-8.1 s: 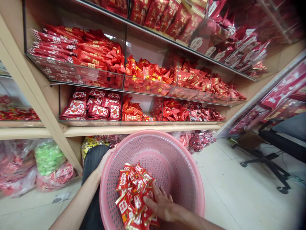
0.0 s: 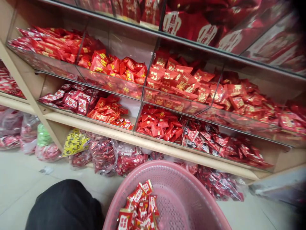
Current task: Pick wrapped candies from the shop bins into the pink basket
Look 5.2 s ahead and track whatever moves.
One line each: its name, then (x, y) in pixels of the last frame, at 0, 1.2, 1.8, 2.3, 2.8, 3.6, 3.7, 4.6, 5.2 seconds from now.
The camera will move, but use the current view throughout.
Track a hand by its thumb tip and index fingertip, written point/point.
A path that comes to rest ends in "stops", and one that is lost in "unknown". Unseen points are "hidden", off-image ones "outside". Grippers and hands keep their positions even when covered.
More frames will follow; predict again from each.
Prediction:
pink plastic basket: hidden (156, 195) (140, 201) (141, 187) (143, 202) (146, 198) (145, 195) (143, 186) (142, 189)
pile of red, white and gold candies: hidden (135, 194) (116, 205) (118, 188) (119, 205) (113, 201) (112, 199) (118, 189) (116, 193)

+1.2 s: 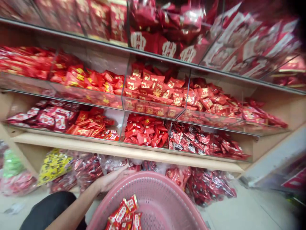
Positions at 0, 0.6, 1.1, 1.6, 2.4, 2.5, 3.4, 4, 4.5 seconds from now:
pink plastic basket: (148, 212) (131, 223) (132, 205) (134, 224) (136, 219) (135, 215) (133, 204) (132, 208) (131, 210)
pile of red, white and gold candies: (124, 217) outside (104, 213) outside outside (98, 228) (104, 214) (101, 220) (101, 222)
left hand: (129, 167)/(137, 175) (118, 181)/(127, 178) (123, 165)/(127, 167) (129, 166)/(133, 168) (130, 166)/(133, 170) (130, 166)/(133, 169) (126, 167)/(130, 168) stops

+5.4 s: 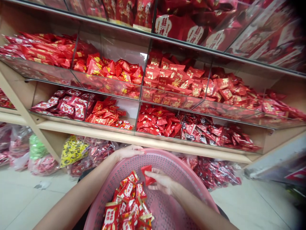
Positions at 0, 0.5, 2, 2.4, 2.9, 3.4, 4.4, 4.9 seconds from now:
pink plastic basket: (152, 195) (150, 192) (151, 188) (151, 189) (153, 196) (151, 195) (151, 191) (151, 189)
pile of red, white and gold candies: (127, 204) (124, 201) (125, 195) (126, 196) (127, 204) (126, 203) (128, 197) (126, 195)
small red wrapped candy: (147, 174) (143, 181) (145, 181) (146, 181) (147, 182) (147, 184) stops
small red wrapped candy: hidden hidden hidden hidden (161, 181) (153, 176) (146, 175) (145, 175)
right hand: (146, 173)/(146, 173) (141, 177)/(145, 176) (172, 126)/(172, 126) (178, 122)/(176, 121) (167, 171)/(166, 173) (157, 172)/(159, 171) (156, 159)/(154, 161) (156, 137)/(154, 131)

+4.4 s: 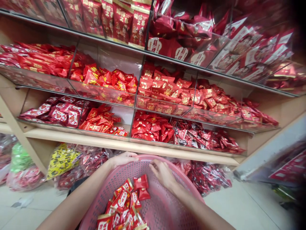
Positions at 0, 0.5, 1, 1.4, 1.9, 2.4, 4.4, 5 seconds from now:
pile of red, white and gold candies: (122, 208) (121, 206) (121, 206) (121, 212) (121, 214) (121, 215) (122, 208) (121, 202)
small red wrapped candy: hidden hidden hidden (154, 142) (145, 179) (148, 192) (154, 189) (154, 189)
right hand: (151, 165)/(149, 168) (151, 143)/(149, 137) (152, 137)/(149, 135) (162, 147)/(157, 144) (148, 173)/(152, 179) (152, 185)/(154, 189) (162, 178)/(163, 180) (158, 131)/(157, 131)

